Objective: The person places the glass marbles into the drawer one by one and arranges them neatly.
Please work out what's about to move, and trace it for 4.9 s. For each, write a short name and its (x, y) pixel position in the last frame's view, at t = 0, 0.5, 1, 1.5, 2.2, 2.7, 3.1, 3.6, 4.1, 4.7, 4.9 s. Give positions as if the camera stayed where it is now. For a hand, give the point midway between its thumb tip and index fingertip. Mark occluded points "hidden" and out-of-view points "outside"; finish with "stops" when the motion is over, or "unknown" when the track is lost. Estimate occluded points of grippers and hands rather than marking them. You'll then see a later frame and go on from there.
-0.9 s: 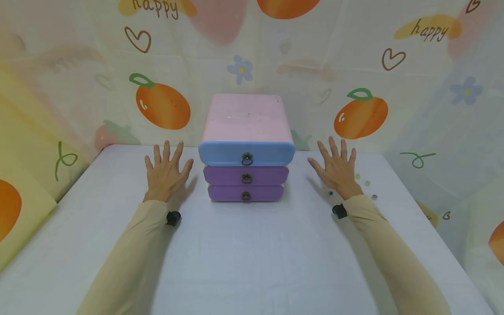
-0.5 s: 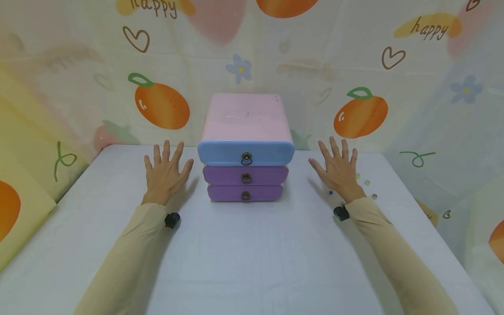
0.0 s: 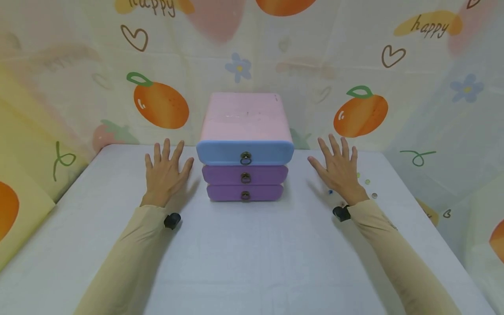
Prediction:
left hand: (184, 151) (184, 150) (185, 147) (184, 144) (184, 140) (191, 137) (199, 136) (205, 137) stops
right hand: (309, 149) (310, 150) (309, 149) (309, 153) (299, 164) (283, 169) (267, 168) (254, 167) (245, 165) stops

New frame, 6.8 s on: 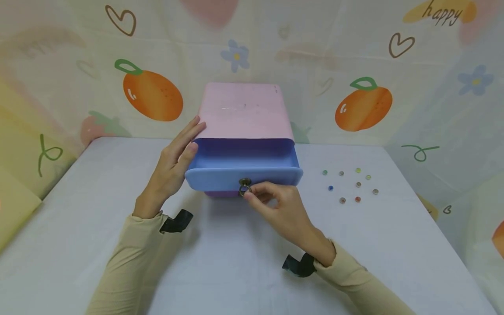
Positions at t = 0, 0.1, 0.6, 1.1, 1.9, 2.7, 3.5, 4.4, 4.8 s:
right hand: (242, 196) (243, 198) (242, 205) (243, 212) (251, 213) (277, 212) (310, 188) (316, 171) (317, 171)

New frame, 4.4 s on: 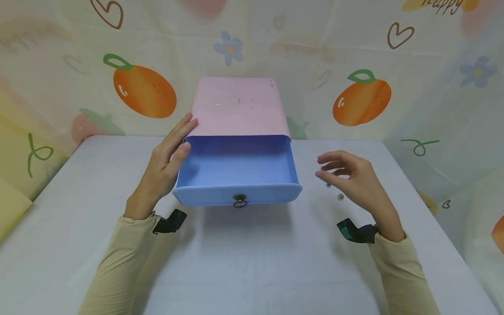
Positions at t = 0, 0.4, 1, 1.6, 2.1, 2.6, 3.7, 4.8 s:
dark blue glass marble: (328, 184) (328, 184) (328, 184) (328, 184) (328, 184) (327, 183) (325, 179) (317, 168)
right hand: (313, 168) (314, 168) (316, 172) (319, 178) (321, 183) (321, 186) (320, 182) (312, 171)

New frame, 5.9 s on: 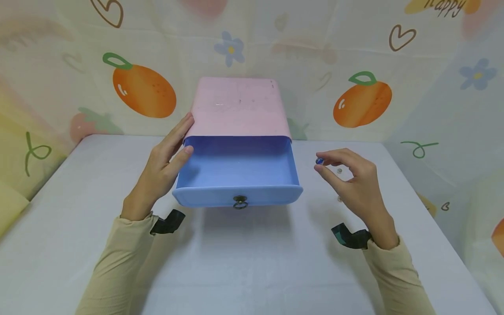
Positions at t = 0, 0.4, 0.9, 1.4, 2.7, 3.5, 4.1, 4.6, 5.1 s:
dark blue glass marble: (319, 161) (312, 164) (301, 157) (287, 153) (262, 161) (257, 168) (252, 176) hidden hidden
right hand: (311, 164) (306, 167) (296, 162) (283, 156) (257, 166) (253, 170) (250, 169) (258, 164) (276, 160)

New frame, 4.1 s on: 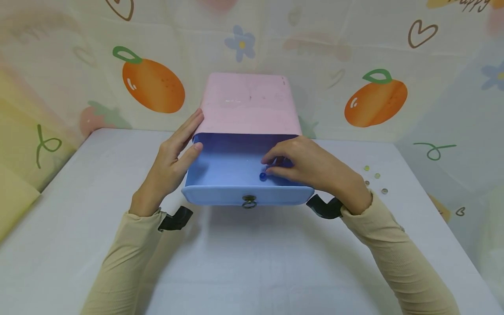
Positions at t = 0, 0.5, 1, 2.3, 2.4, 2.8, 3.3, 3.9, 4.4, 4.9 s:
right hand: (261, 169) (269, 165) (289, 161) (313, 158) (313, 158) (309, 159) (308, 160) (316, 161) (321, 166) (323, 168)

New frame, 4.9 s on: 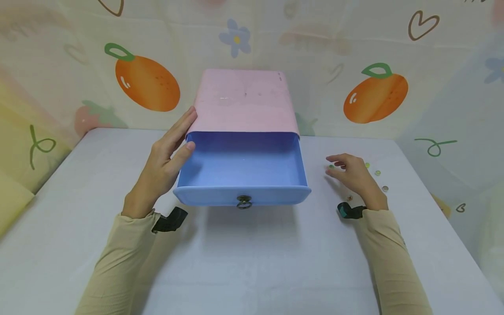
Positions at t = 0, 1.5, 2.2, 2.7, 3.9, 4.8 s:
green glass marble: (331, 166) (329, 174) (326, 171) (323, 163) (323, 143) (318, 145)
right hand: (322, 166) (322, 176) (320, 172) (318, 165) (319, 146) (314, 147)

